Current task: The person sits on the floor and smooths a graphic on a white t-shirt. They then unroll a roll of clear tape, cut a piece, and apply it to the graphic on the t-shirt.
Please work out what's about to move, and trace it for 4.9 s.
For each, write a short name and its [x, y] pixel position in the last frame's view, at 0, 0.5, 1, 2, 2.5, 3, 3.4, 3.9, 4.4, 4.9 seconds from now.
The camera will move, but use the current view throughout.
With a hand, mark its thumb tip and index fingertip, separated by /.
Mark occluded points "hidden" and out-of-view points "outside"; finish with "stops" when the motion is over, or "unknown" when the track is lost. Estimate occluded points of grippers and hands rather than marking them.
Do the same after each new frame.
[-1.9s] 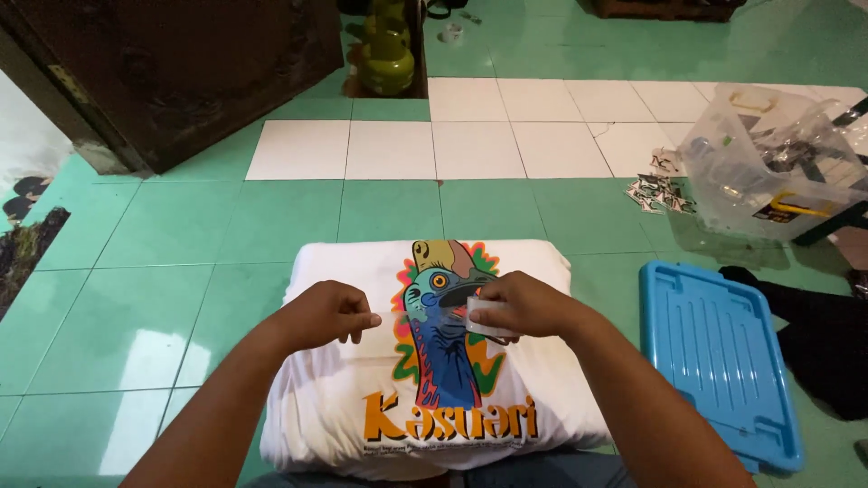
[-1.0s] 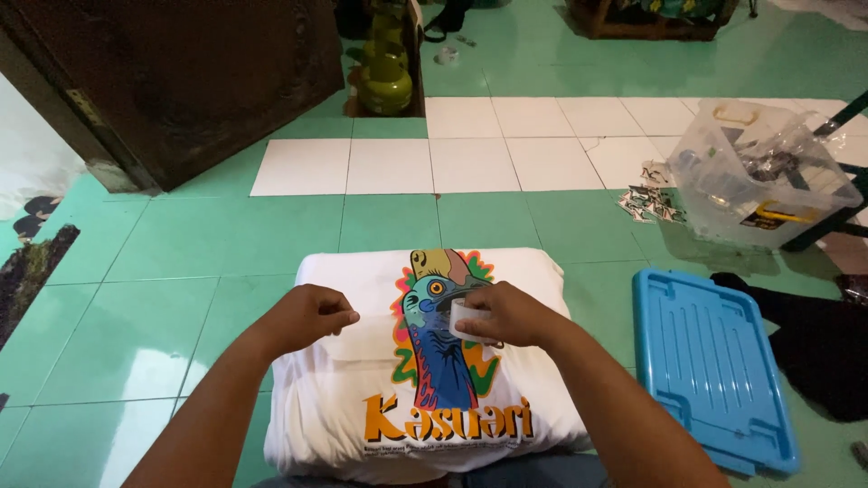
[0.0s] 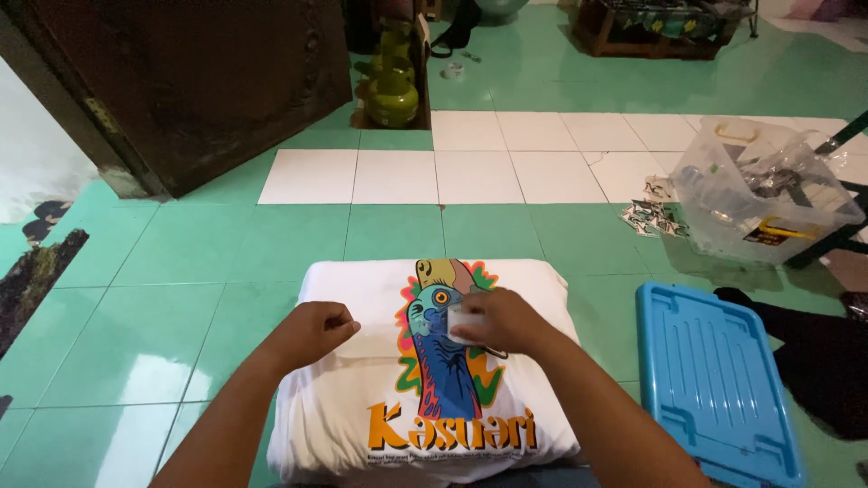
roll of clear tape: [468, 325] [488, 319] [539, 333] [532, 328] stops
crumpled strip of clear tape: [403, 328] [425, 320] [457, 326] [417, 322] [419, 323] [417, 322] [418, 326] [419, 324] [422, 323] [428, 327]
left hand: [350, 328]/[347, 338] [387, 321]/[369, 331] [425, 322]/[422, 324] [405, 321]/[401, 325] [403, 318]/[402, 321] [409, 315]/[395, 323] [413, 324]/[392, 328] [407, 320]/[399, 322] [405, 316]/[399, 328] [416, 333]/[409, 345]
right hand: [456, 323]/[464, 319] [466, 309]/[482, 309] [520, 327]/[518, 314] [430, 315]/[443, 325] [444, 312]/[453, 331] [429, 310]/[451, 323] [427, 321]/[449, 329] [432, 315]/[451, 329] [441, 313]/[452, 326] [446, 313]/[452, 327]

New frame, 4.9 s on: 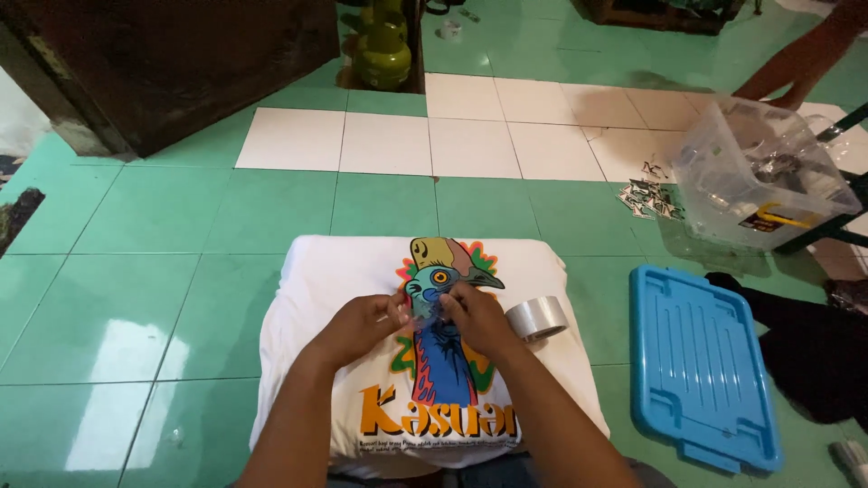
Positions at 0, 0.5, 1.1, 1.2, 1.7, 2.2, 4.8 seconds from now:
left hand: [412, 318]/[403, 330] [380, 317]/[381, 323] [374, 314]/[375, 319] [373, 313]/[374, 319] [377, 313]/[373, 326] [375, 319]/[372, 327] [376, 317]/[369, 333]
right hand: [442, 296]/[448, 310] [441, 307]/[446, 312] [463, 307]/[464, 302] [459, 309]/[460, 311] [443, 321]/[448, 318] [444, 321]/[447, 318] unknown

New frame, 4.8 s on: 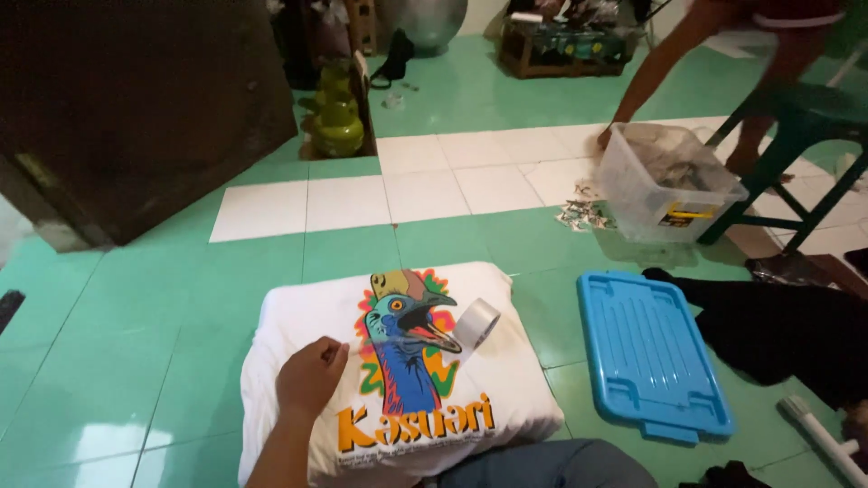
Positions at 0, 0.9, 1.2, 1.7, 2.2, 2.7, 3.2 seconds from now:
small thread snips: hidden [467, 355] [475, 363] [490, 348] [479, 353] [463, 345] [453, 341]
crumpled strip of clear tape: [384, 344] [391, 337] [402, 327] [410, 328] [410, 327] [411, 333] [413, 338]
left hand: [344, 350]/[340, 366] [367, 336]/[365, 348] [379, 324]/[378, 333] [387, 324]/[386, 338] [386, 328]/[385, 339] stops

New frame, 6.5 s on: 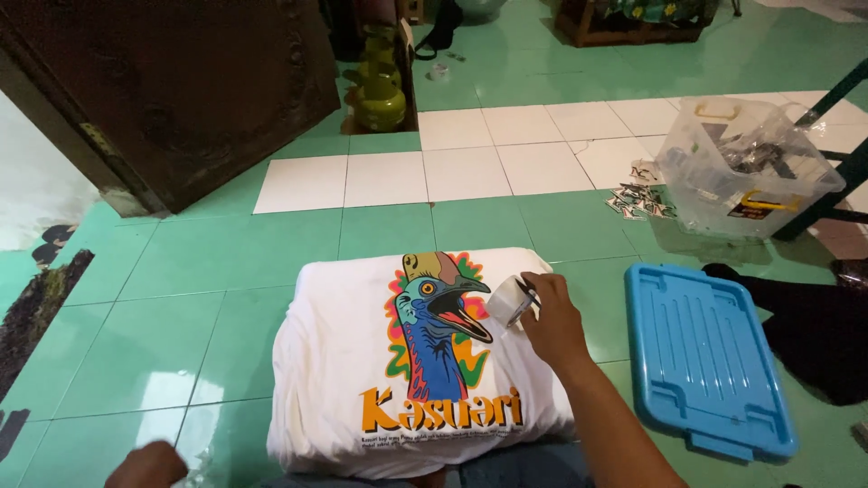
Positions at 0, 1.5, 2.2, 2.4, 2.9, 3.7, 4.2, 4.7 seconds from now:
roll of clear tape: [510, 301] [462, 351] [462, 368] [467, 372] [491, 364] [469, 350] stops
small thread snips: [528, 291] [482, 333] [475, 366] [478, 366] [504, 353] [496, 334] [437, 426] [437, 420]
left hand: [176, 439]/[163, 454] [445, 336]/[455, 317] [413, 367]/[422, 372] [426, 367]/[424, 377] [407, 370]/[406, 379] [395, 367]/[395, 375] stops
right hand: [529, 312]/[523, 278] [475, 353]/[470, 326] [467, 394]/[461, 350] [470, 401]/[465, 358] [496, 389]/[493, 356] [490, 334]/[483, 310] [438, 406]/[420, 416] [436, 393]/[420, 406]

